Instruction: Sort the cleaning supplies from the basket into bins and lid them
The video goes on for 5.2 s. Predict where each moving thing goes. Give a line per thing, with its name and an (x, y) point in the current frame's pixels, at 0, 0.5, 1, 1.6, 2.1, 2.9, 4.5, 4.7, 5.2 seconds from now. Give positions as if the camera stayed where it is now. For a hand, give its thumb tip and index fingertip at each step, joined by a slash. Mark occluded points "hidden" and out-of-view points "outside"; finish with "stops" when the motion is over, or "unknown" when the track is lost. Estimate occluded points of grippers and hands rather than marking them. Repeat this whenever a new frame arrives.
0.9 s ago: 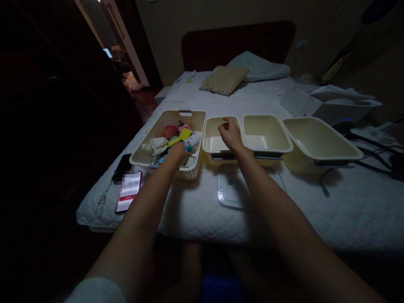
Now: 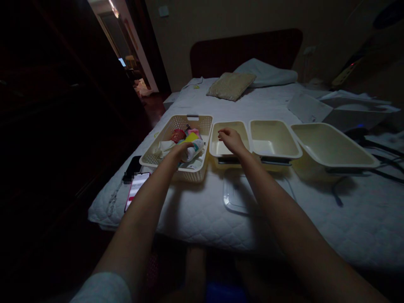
white disinfectant bottle with teal label: hidden hidden (191, 141) (196, 142) (191, 140) (194, 148) (196, 145) (200, 137) (197, 143)
right hand: (219, 133)/(217, 133) (197, 129)/(196, 130) (190, 117)/(189, 125) (189, 125)/(196, 122) (175, 128)/(193, 119) (184, 118)/(187, 124) unknown

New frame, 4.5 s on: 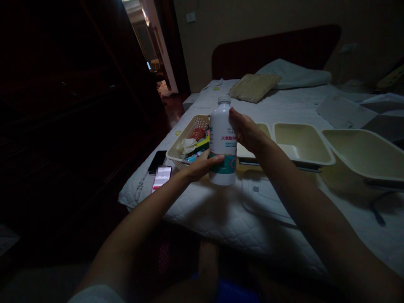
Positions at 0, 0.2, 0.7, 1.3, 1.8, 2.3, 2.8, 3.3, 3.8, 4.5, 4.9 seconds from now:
white disinfectant bottle with teal label: (223, 142) (228, 135) (223, 142) (224, 150) (224, 150) (224, 150) (233, 149) (339, 134) outside outside outside
left hand: (224, 155)/(228, 150) (227, 159)/(226, 145) (230, 164)/(224, 154) (230, 172)/(227, 162) (228, 171)/(225, 164) (227, 169)/(225, 163) (235, 170)/(230, 162) (313, 165)/(295, 155) outside/(392, 157) (354, 186)/(352, 188) (348, 188)/(347, 193)

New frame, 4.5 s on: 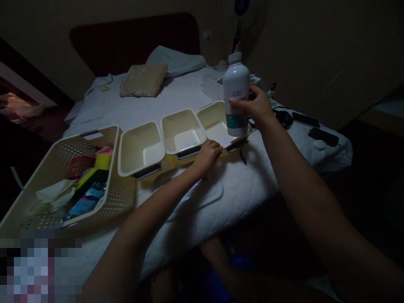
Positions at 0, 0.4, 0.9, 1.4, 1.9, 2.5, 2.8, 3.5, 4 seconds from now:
white disinfectant bottle with teal label: (237, 97) (231, 110) (228, 125) (231, 125) (229, 130) (227, 131) (222, 128) stops
left hand: (222, 152)/(223, 153) (221, 155)/(224, 157) (225, 159)/(225, 161) (225, 158)/(225, 159) (223, 156)/(225, 157) (223, 151)/(225, 154) (221, 148)/(223, 152) (142, 128)/(147, 126) (40, 173)/(49, 171)
right hand: (228, 100)/(236, 92) (224, 114)/(232, 103) (224, 127)/(232, 116) (226, 128)/(233, 119) (224, 132)/(231, 125) (224, 131)/(230, 131) unknown

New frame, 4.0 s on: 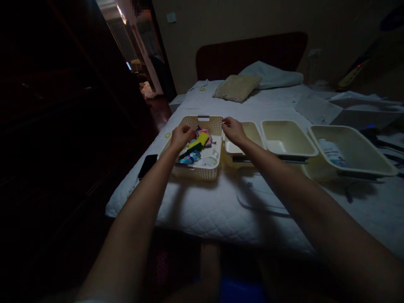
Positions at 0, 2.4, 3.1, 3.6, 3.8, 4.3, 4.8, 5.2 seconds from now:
clear bottle with blue cap and label: (190, 157) hidden (208, 126) (204, 134) (204, 140) (207, 142) (211, 140) (205, 143)
left hand: (192, 130)/(193, 130) (176, 144)/(177, 147) (195, 143)/(192, 142) (213, 149)/(209, 145) (212, 152)/(209, 150) (213, 156)/(209, 151) (210, 156)/(210, 148) (210, 160)/(209, 152)

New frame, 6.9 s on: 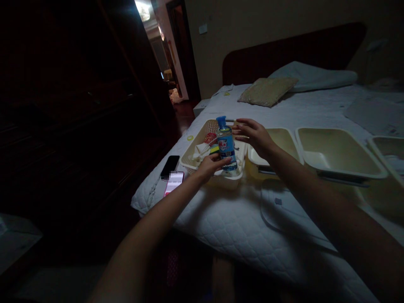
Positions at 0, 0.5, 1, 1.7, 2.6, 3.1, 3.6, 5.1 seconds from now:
clear bottle with blue cap and label: (227, 145) (234, 142) (233, 139) (234, 144) (237, 141) (239, 145) (272, 130) (294, 140)
left hand: (232, 159)/(231, 155) (236, 160)/(232, 157) (235, 160)/(233, 151) (238, 164)/(226, 156) (240, 163)/(237, 153) (239, 165)/(237, 156) (270, 154)/(262, 146) (265, 181)/(262, 184)
right hand: (234, 127)/(234, 122) (234, 128)/(233, 128) (237, 124)/(236, 120) (239, 132)/(234, 126) (233, 128)/(243, 125) (236, 130)/(242, 128) (269, 127)/(272, 116) (283, 142)/(289, 128)

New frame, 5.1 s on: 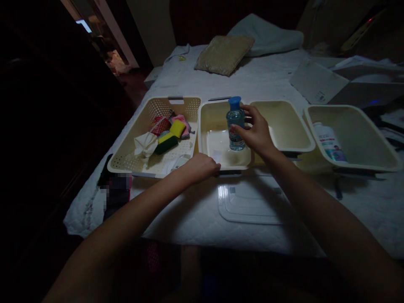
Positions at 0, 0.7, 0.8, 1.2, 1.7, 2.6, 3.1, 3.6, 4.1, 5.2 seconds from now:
clear bottle with blue cap and label: (236, 125) (213, 120) (214, 120) (231, 144) (228, 143) (223, 141) stops
yellow and green sponge: (166, 142) (166, 142) (166, 142) (166, 142) (166, 142) (166, 142) (162, 140) (162, 145) (161, 145) (175, 124)
left hand: (216, 171)/(214, 173) (213, 169)/(213, 171) (213, 170)/(213, 171) (215, 170)/(213, 170) (216, 165)/(213, 166) (154, 134)/(157, 131) (154, 152)/(153, 140) (154, 156)/(152, 146) (154, 157)/(152, 148) (158, 139)/(161, 140)
right hand: (229, 125)/(235, 107) (215, 127)/(207, 115) (216, 126)/(209, 113) (226, 135)/(226, 132) unknown

